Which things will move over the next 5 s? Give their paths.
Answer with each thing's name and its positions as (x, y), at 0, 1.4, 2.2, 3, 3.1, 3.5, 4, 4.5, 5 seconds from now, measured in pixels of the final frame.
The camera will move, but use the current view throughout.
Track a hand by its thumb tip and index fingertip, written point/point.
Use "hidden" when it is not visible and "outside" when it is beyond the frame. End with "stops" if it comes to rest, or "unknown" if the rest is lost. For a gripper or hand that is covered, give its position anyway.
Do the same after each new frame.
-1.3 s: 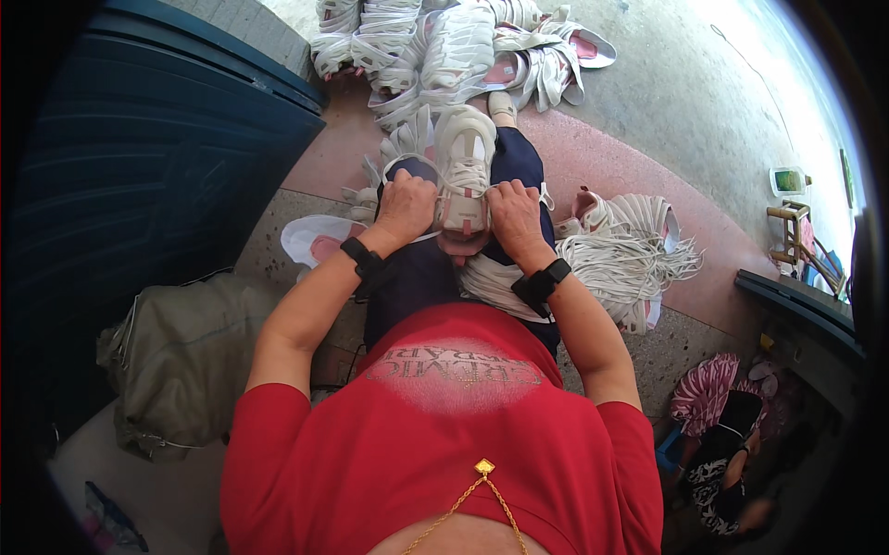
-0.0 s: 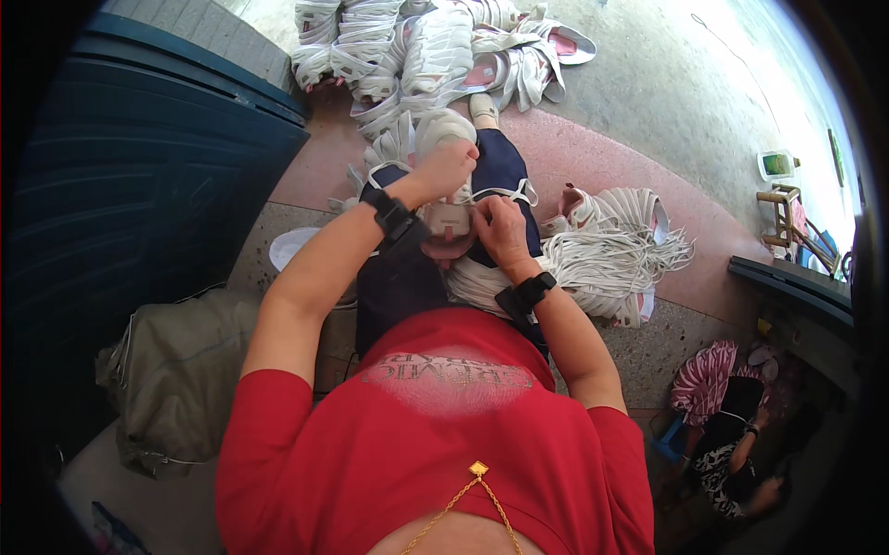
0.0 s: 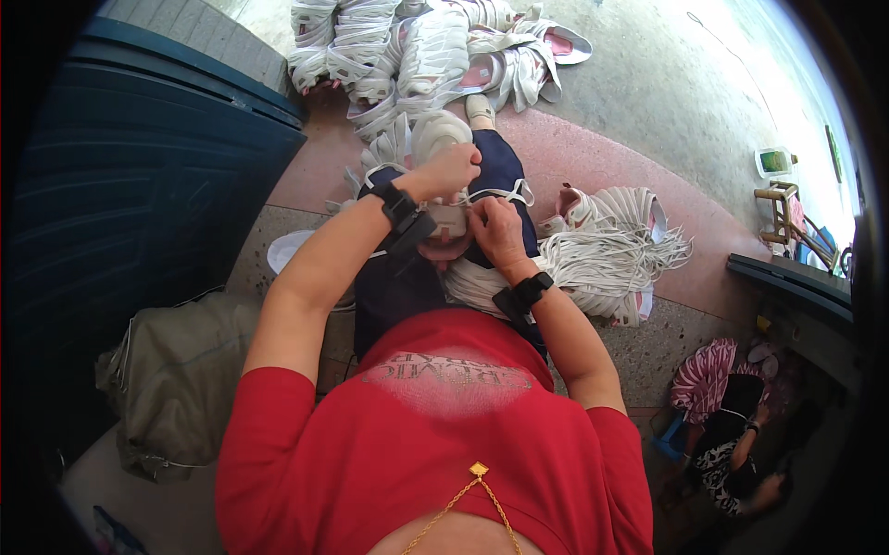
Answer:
white and pink sneaker upper: (444, 194) (445, 191) (442, 176) (436, 199) (440, 200) (440, 189) stops
white flat shoelace: (476, 196) (515, 215) (442, 194) (464, 176) (469, 167) (443, 197) stops
left hand: (478, 174)/(475, 162) (464, 187)/(463, 179) (414, 182)/(412, 178) (458, 229)/(464, 225) (463, 209)/(467, 210) (266, 120)/(279, 122) (408, 213)/(408, 213) (409, 206)/(406, 208) (422, 212)/(412, 211)
right hand: (474, 216)/(479, 213) (726, 137)/(705, 107) (427, 223)/(434, 224) (616, 71)/(579, 122) (630, 63)/(581, 56) (529, 190)/(523, 191) (468, 213)/(469, 211) (468, 210)/(475, 209) (467, 219)/(474, 217)

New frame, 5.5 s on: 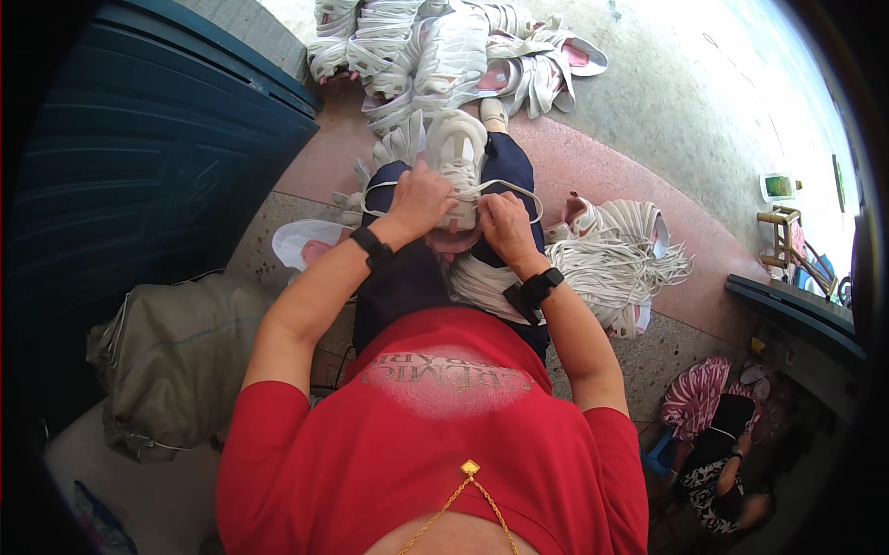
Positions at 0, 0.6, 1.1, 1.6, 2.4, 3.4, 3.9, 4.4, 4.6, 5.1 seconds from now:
white and pink sneaker upper: (456, 178) (450, 195) (452, 180) (452, 176) (455, 189) (459, 175) (459, 186) stops
white flat shoelace: (464, 190) (476, 196) (453, 185) (456, 191) (473, 190) (471, 229) (503, 212) (465, 193) (456, 197) (452, 200)
left hand: (450, 204)/(448, 195) (471, 196)/(470, 189) (418, 190)/(431, 172) (414, 197)/(416, 194) (475, 208)/(465, 195) (486, 211)/(484, 206) (478, 215)/(487, 214) (383, 88)/(398, 95) (367, 130)/(378, 136) (416, 208)/(413, 212)
right hand: (485, 213)/(482, 206) (493, 180)/(496, 175) (446, 211)/(445, 217) (428, 228)/(433, 226) (522, 145)/(504, 153) (449, 282)/(455, 281) (587, 231)/(584, 245) (643, 157)/(625, 156) (606, 175)/(603, 183) (514, 263)/(517, 263)

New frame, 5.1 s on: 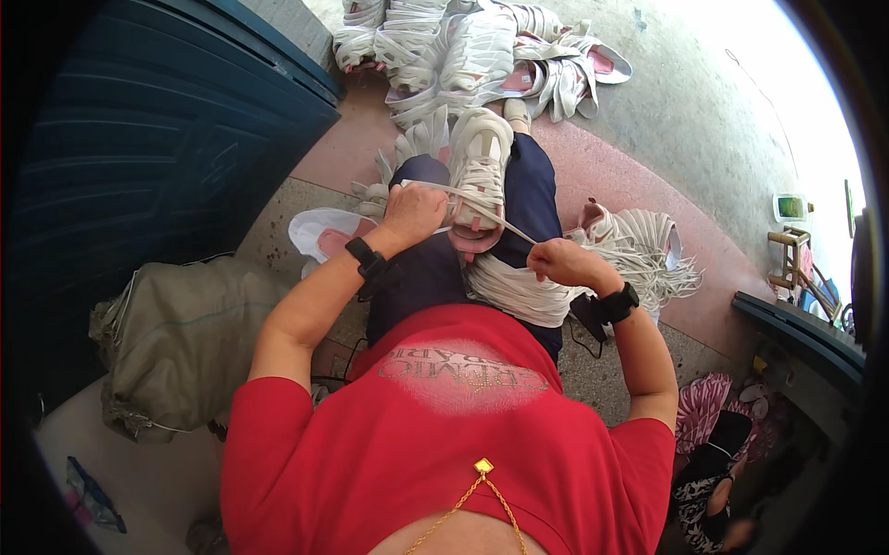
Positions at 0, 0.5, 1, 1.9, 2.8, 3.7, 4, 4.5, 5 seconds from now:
white flat shoelace: (476, 197) (481, 196) (481, 194) (478, 179) (480, 187) (480, 187) hidden hidden hidden
white and pink sneaker upper: (328, 237) (328, 237) (328, 237) (328, 237) (328, 237) (360, 155) (433, 160) (485, 201) (491, 219)
left hand: (443, 202)/(438, 207) (460, 205)/(448, 202) (459, 215)/(460, 208) (480, 148)/(481, 151) (284, 234)/(286, 240) (338, 135)/(329, 90) (345, 163)/(351, 152) (407, 239)/(413, 209) (471, 300)/(475, 279)
right hand: (536, 265)/(538, 265) (520, 216)/(518, 212) (504, 214)/(509, 210) (490, 154)/(497, 143) (473, 271)/(483, 269) (365, 242)/(378, 213) (410, 182)/(415, 194) (514, 224)/(506, 232) (566, 262)/(563, 250)

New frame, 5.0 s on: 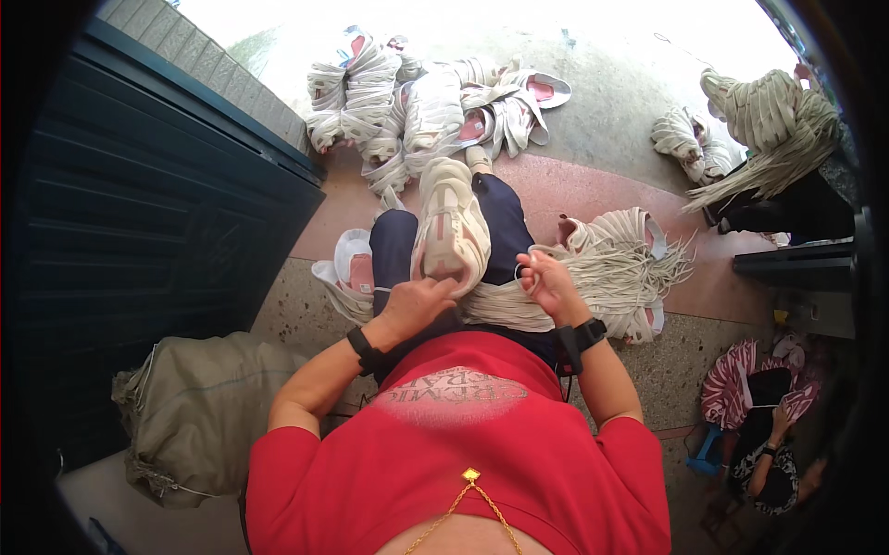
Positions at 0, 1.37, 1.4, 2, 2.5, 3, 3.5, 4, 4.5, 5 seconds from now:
white and pink sneaker upper: (451, 233) (440, 220) (441, 219) (442, 195) (441, 213) (443, 216) (443, 218) stops
white flat shoelace: (520, 271) (466, 224) (467, 222) (456, 235) (473, 212) (441, 202) (439, 205) (437, 204) (444, 206) (435, 190)
left hand: (451, 305)/(450, 285) (426, 244)/(420, 246) (428, 242)/(421, 243) (450, 226)/(448, 221) (428, 205)/(424, 198) (435, 211)/(432, 200) (432, 210)/(428, 199) (426, 208)/(428, 193) (425, 210)/(429, 201) (93, 318)/(96, 313)
right hand: (532, 259)/(528, 250) (463, 248)/(468, 246) (464, 243)/(467, 245) (462, 214)/(448, 234) (487, 160)/(481, 165) (449, 203)/(457, 207) (445, 208)/(451, 214) (439, 208)/(442, 205) (461, 206)/(463, 192) (711, 217)/(702, 212)

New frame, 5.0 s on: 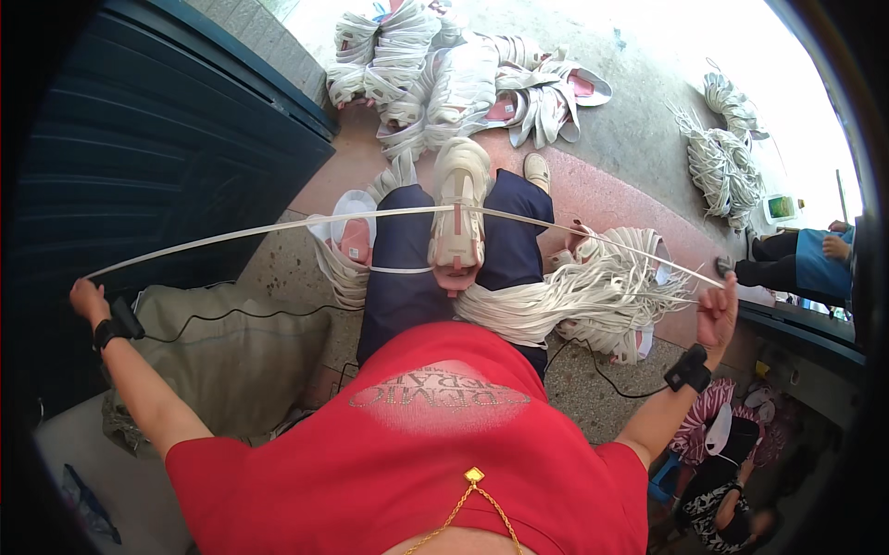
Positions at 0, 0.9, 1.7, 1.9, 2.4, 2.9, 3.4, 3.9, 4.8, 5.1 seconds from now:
white flat shoelace: (458, 208) (477, 201) (466, 196) (468, 197) (491, 189) (472, 198) (452, 187) (458, 187) (479, 195) (477, 201)
left hand: (81, 279)/(85, 273) (455, 203)/(457, 207) (464, 199)/(466, 200) (450, 194)/(455, 187) (475, 214)/(466, 212) (418, 229)/(423, 226) (434, 199)/(431, 201) (444, 198)/(441, 198) (438, 216)/(442, 209) (444, 235)/(455, 218)
right hand: (734, 284)/(727, 276) (488, 222)/(486, 223) (475, 200)/(477, 198) (476, 208)/(482, 203) (484, 217)/(485, 212) (444, 280)/(437, 273) (456, 191)/(469, 192) (458, 191)/(469, 193) (452, 217)/(455, 216) (480, 247)/(486, 248)

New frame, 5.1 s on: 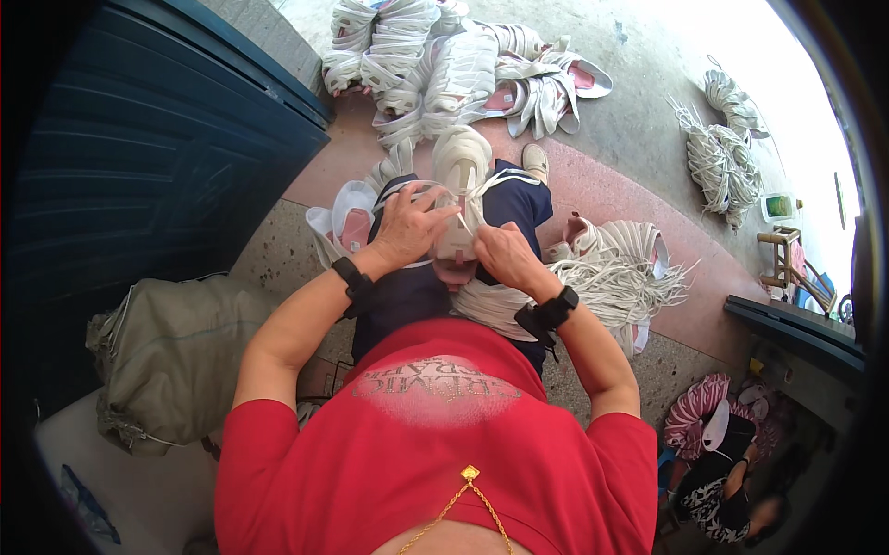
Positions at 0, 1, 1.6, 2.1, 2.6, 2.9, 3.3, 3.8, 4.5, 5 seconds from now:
white flat shoelace: (478, 191) (471, 190) (514, 203) (588, 181) (642, 167) (655, 181) (465, 238) (474, 252) (494, 257) (633, 215)
left hand: (442, 226)/(455, 209) (464, 204)/(464, 200) (453, 198)/(449, 194) (453, 190)/(456, 180) (458, 186)/(461, 182) (517, 201)/(522, 217) (484, 318)/(479, 311) (473, 203)/(474, 200) (484, 201)/(470, 197) (461, 179)/(467, 176)
right hand: (480, 239)/(485, 240) (472, 193)/(462, 194) (586, 158)/(561, 152) unknown

